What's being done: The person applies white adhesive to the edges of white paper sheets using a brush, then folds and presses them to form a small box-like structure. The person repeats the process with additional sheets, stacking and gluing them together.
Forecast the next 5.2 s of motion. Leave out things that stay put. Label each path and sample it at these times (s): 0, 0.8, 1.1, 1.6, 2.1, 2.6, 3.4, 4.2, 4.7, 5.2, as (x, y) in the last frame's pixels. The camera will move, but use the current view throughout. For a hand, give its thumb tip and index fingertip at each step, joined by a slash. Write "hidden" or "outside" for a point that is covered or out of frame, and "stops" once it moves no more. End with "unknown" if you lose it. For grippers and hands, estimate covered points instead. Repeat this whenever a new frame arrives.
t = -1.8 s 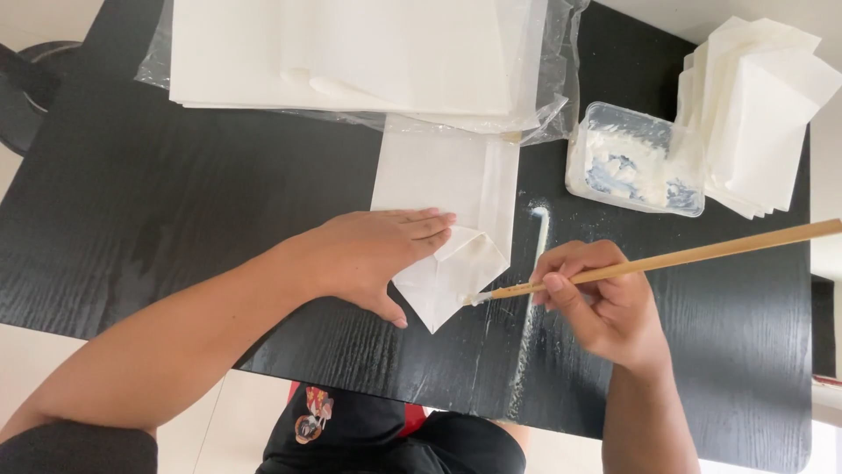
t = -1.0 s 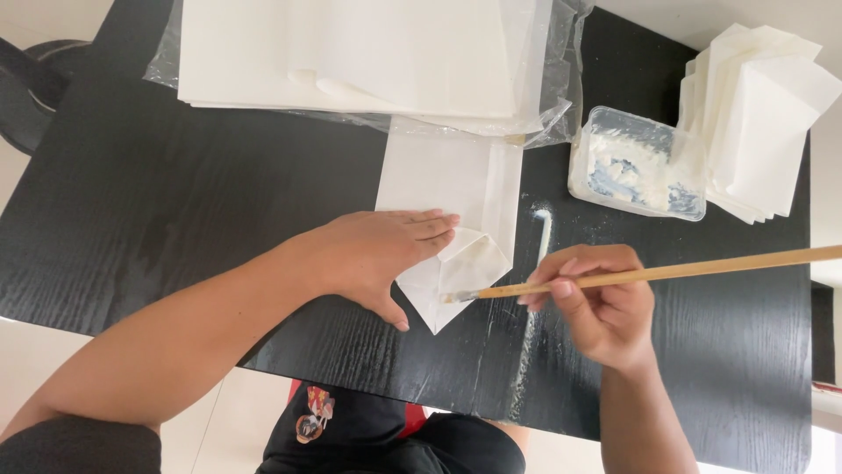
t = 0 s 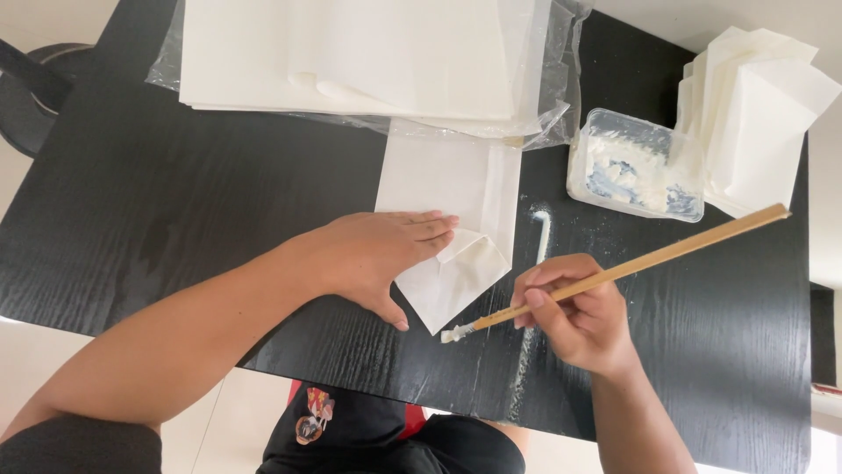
long wooden glue brush: (616, 273) (648, 274) (599, 272) (616, 263) (615, 264) (597, 264) (650, 281) (648, 303) (642, 284) (663, 282)
right hand: (536, 291)/(534, 283) (549, 280)/(550, 271) (516, 277)/(520, 270) (538, 273)/(541, 269) (537, 270)/(544, 264) (523, 262)/(530, 256) (543, 301)/(539, 297) (546, 296)/(541, 303) (540, 296)/(538, 303) (559, 290)/(555, 297)

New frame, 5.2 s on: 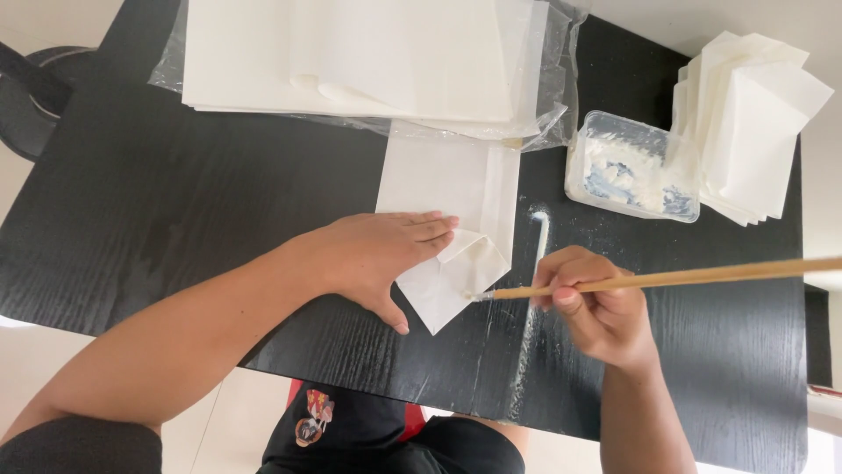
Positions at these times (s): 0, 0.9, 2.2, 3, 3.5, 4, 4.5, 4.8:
long wooden glue brush: (660, 279) (591, 287) (697, 260) (733, 234) (630, 242) (578, 201) stops
left hand: (399, 335)/(448, 238) (394, 338)/(444, 238) (404, 324)/(451, 237) (436, 318)/(469, 229) (436, 294)/(463, 223) (424, 288)/(454, 223) (417, 295)/(450, 224) (417, 295)/(449, 222)
right hand: (558, 288)/(554, 295) (496, 296)/(505, 293) (633, 255)/(636, 250) (687, 186)/(698, 190) (637, 245)/(620, 199) (576, 364)/(577, 343) (467, 305)/(482, 286) (463, 294)/(474, 280)

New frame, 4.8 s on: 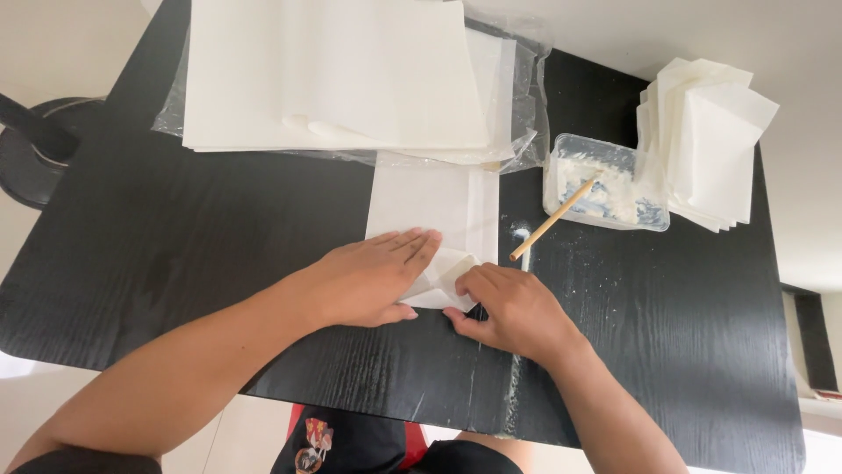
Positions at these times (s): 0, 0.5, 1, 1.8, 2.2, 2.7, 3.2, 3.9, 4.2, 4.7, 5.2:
folded white paper bag: (433, 230) (433, 229) (432, 230) (431, 235) (403, 328) (391, 342) (390, 346) (393, 363) (395, 373) (402, 382) (368, 452)
yellow cardboard template: hidden hidden hidden hidden (424, 222) (404, 216) (398, 224) (408, 226) (413, 228) (384, 241) (357, 361)
left hand: (409, 313)/(435, 243) (417, 295)/(439, 237) (428, 275)/(437, 246) (431, 282)/(420, 298) (379, 378)/(377, 388) (396, 443)/(405, 390) (419, 455)/(422, 395) (412, 459)/(397, 395) (406, 473)/(391, 404) outside/(416, 428) (331, 450)/(277, 412)
right hand: (453, 311)/(463, 297) (447, 300)/(465, 251) (445, 290)/(461, 260) (455, 304)/(455, 290) (402, 442)/(407, 402) (410, 185)/(450, 163) (393, 169)/(444, 166) (407, 169)/(450, 160) (408, 173)/(457, 163) (379, 188)/(433, 163) (383, 469)/(391, 433)

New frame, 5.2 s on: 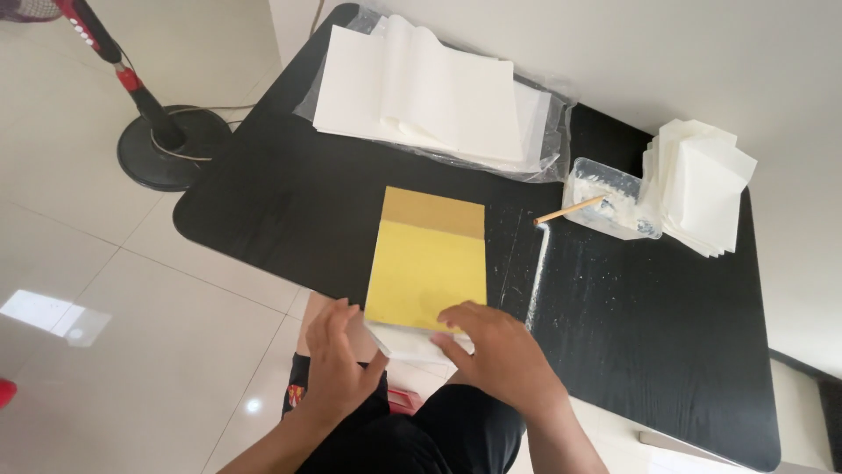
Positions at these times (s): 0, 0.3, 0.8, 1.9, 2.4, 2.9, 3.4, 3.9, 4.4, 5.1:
folded white paper bag: (418, 342) (384, 320) (328, 290) (347, 221) (385, 283) (426, 316) (602, 336) (709, 187) (706, 228) (706, 228)
yellow cardboard template: (428, 261) (408, 250) (390, 237) (564, 379) (480, 319) (464, 245) (464, 245) (464, 245) (462, 251) (459, 259)
left hand: (385, 349)/(354, 308) (367, 344)/(371, 343) (324, 293)/(337, 298) (275, 215)/(283, 205) (320, 244)/(328, 252) (385, 260)/(383, 273) (566, 331)/(567, 286) (442, 277)/(433, 287) (447, 287)/(405, 231) (425, 307)/(406, 258)
right hand: (435, 338)/(439, 327) (427, 248)/(443, 217) (434, 179)/(454, 192) (664, 342)/(649, 363) (484, 232)/(491, 238) (564, 243)/(502, 258) (655, 328)/(646, 336) (759, 170)/(784, 194) (740, 211)/(761, 211) (463, 309)/(502, 294)

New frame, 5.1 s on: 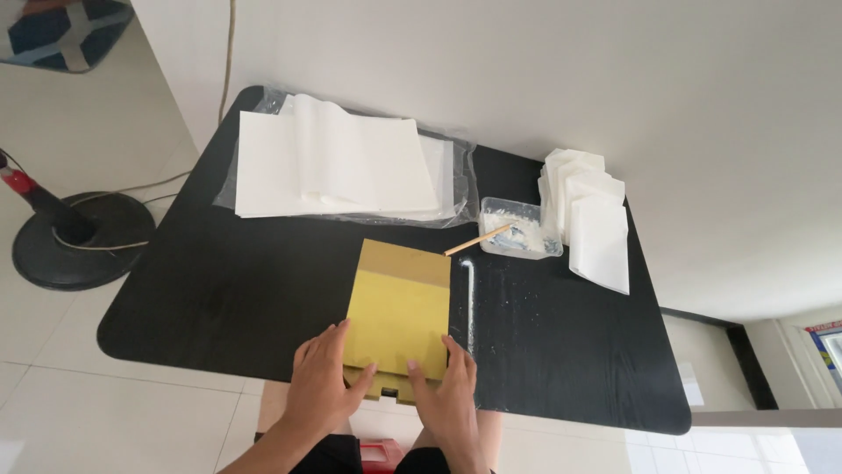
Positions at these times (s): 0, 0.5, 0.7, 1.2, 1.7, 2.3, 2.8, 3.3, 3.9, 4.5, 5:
yellow cardboard template: (399, 316) (390, 371) (387, 370) (399, 302) (400, 287) (398, 288) (398, 288) (399, 279) (405, 260) (397, 286) (400, 287)
white paper sheet: (360, 158) (360, 158) (360, 158) (360, 158) (360, 158) (359, 160) (315, 166) (249, 300) (316, 346) (331, 345) (341, 317)
left hand: (376, 368)/(350, 324) (387, 387)/(361, 336) (390, 394)/(360, 338) (398, 308)/(378, 257) (395, 282)/(382, 236) (341, 205)/(336, 187) (245, 147)/(237, 185) (174, 287)/(107, 267) (291, 374)/(272, 363) (352, 350)/(337, 289) (358, 325)/(353, 262)
right hand: (410, 363)/(444, 338) (390, 387)/(400, 341) (387, 374)/(399, 334) (387, 373)/(405, 329) (391, 348)/(397, 310) (390, 340)/(396, 306) (393, 341)/(398, 305) (400, 338)/(392, 315) (417, 296)/(405, 283) (401, 354)/(390, 336) (403, 356)/(395, 337)

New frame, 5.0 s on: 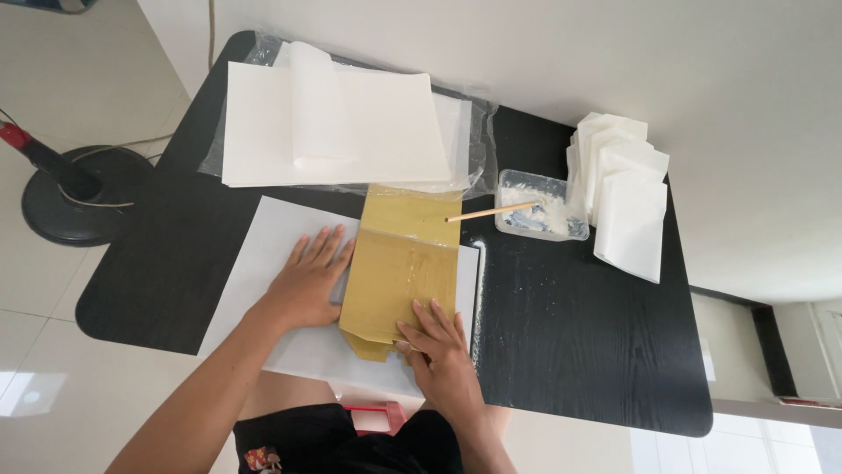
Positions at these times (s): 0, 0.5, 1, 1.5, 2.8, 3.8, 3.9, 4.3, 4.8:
white paper sheet: (339, 300) (349, 299) (347, 297) (346, 297) (334, 308) (397, 312) stops
left hand: (358, 309)/(354, 240) (338, 323)/(346, 236) (337, 322)/(346, 235) (334, 321)/(347, 238) (227, 284)/(129, 256) (396, 322)/(385, 279) (393, 304)/(385, 278) (399, 315)/(394, 267) (401, 326)/(388, 266)
right hand: (404, 346)/(397, 325) (400, 329)/(387, 310) (396, 332)/(386, 312) (395, 336)/(388, 313) (390, 351)/(390, 318) (430, 320)/(430, 295) (423, 323)/(430, 301) (422, 327)/(432, 297) (391, 272)/(408, 239)

